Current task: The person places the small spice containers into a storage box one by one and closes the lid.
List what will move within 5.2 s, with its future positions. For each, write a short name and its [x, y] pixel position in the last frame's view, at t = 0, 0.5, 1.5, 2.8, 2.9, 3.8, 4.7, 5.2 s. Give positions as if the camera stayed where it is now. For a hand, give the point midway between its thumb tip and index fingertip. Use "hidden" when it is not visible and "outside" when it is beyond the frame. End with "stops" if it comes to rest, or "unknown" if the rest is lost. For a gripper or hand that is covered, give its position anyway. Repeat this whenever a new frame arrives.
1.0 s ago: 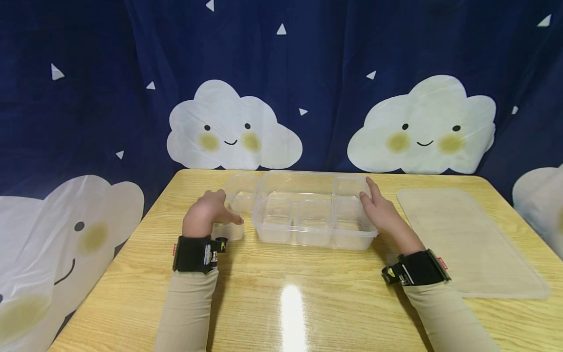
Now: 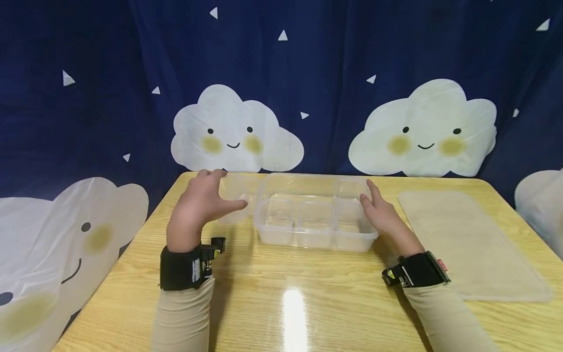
small clear spice container: [229, 202] [271, 182] [311, 180] [317, 193] stops
left hand: [237, 188] [278, 169] [321, 171] [328, 187] [329, 187] [329, 188] [285, 165] [253, 182]

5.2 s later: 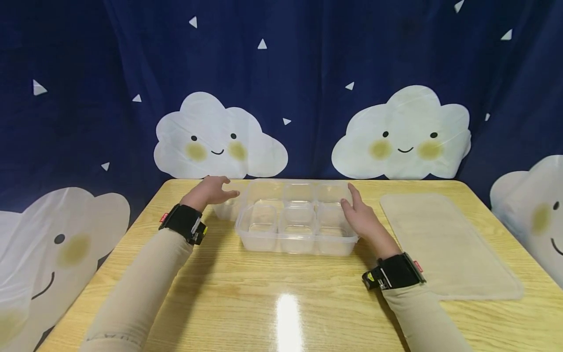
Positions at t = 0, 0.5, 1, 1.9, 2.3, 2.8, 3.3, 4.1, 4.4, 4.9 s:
small clear spice container: [227, 203] [225, 206] [223, 205] [221, 207] [219, 198] [221, 185] [235, 174] [264, 182] [264, 189] [265, 197]
left hand: [236, 188] [232, 194] [232, 197] [228, 200] [225, 188] [230, 174] [243, 165] [272, 173] [272, 179] [272, 186]

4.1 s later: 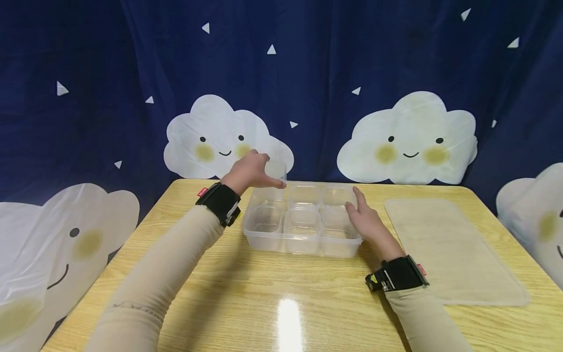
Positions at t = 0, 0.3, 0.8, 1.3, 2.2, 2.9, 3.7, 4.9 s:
small clear spice container: [271, 183] [271, 190] [271, 197] [272, 200] [274, 200] [274, 200] [272, 195] [272, 195]
left hand: [278, 174] [278, 180] [279, 187] [279, 194] [280, 198] [281, 193] [280, 190] [271, 209]

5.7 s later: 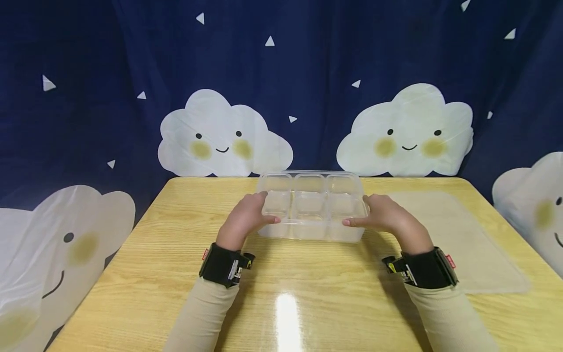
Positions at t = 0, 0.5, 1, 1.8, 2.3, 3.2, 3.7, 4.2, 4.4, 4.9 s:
translucent plastic box lid: [449, 239] [449, 239] [449, 239] [425, 249] [415, 251] [382, 294] [394, 286] [413, 225] [401, 174] [333, 149]
left hand: [275, 206] [275, 204] [305, 206] [376, 317] [382, 320] [301, 302] [315, 283] [325, 231] [310, 206] [275, 184]
right hand: [356, 210] [358, 207] [419, 255] [376, 268] [421, 250] [435, 260] [454, 250] [507, 206] [499, 184] [408, 174]

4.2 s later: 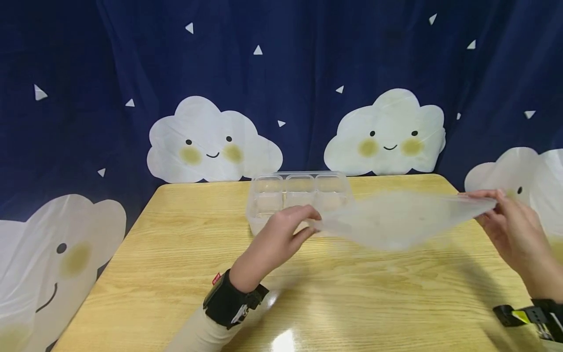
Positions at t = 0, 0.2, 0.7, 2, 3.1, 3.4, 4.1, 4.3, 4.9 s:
translucent plastic box lid: [398, 217] [386, 171] [323, 150] [303, 185] [302, 191] stops
left hand: [321, 226] [306, 203] [272, 185] [251, 204] [251, 209] stops
right hand: [477, 195] [469, 176] [392, 171] [358, 194] [356, 198] stops

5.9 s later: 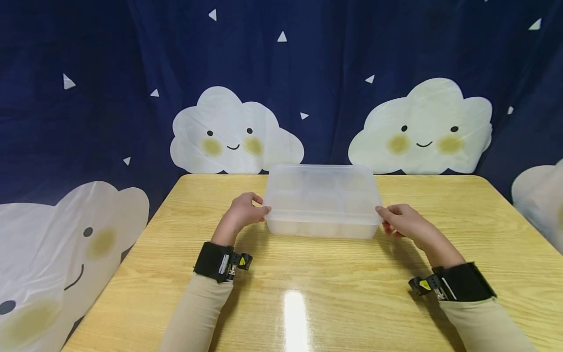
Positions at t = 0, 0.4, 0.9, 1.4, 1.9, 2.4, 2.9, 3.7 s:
left hand: [269, 206] [269, 205] [270, 207] [270, 207] [270, 209] [265, 193] [277, 173] unknown
right hand: [380, 217] [380, 215] [369, 181] [367, 174] [375, 185] [377, 189] [375, 189] unknown

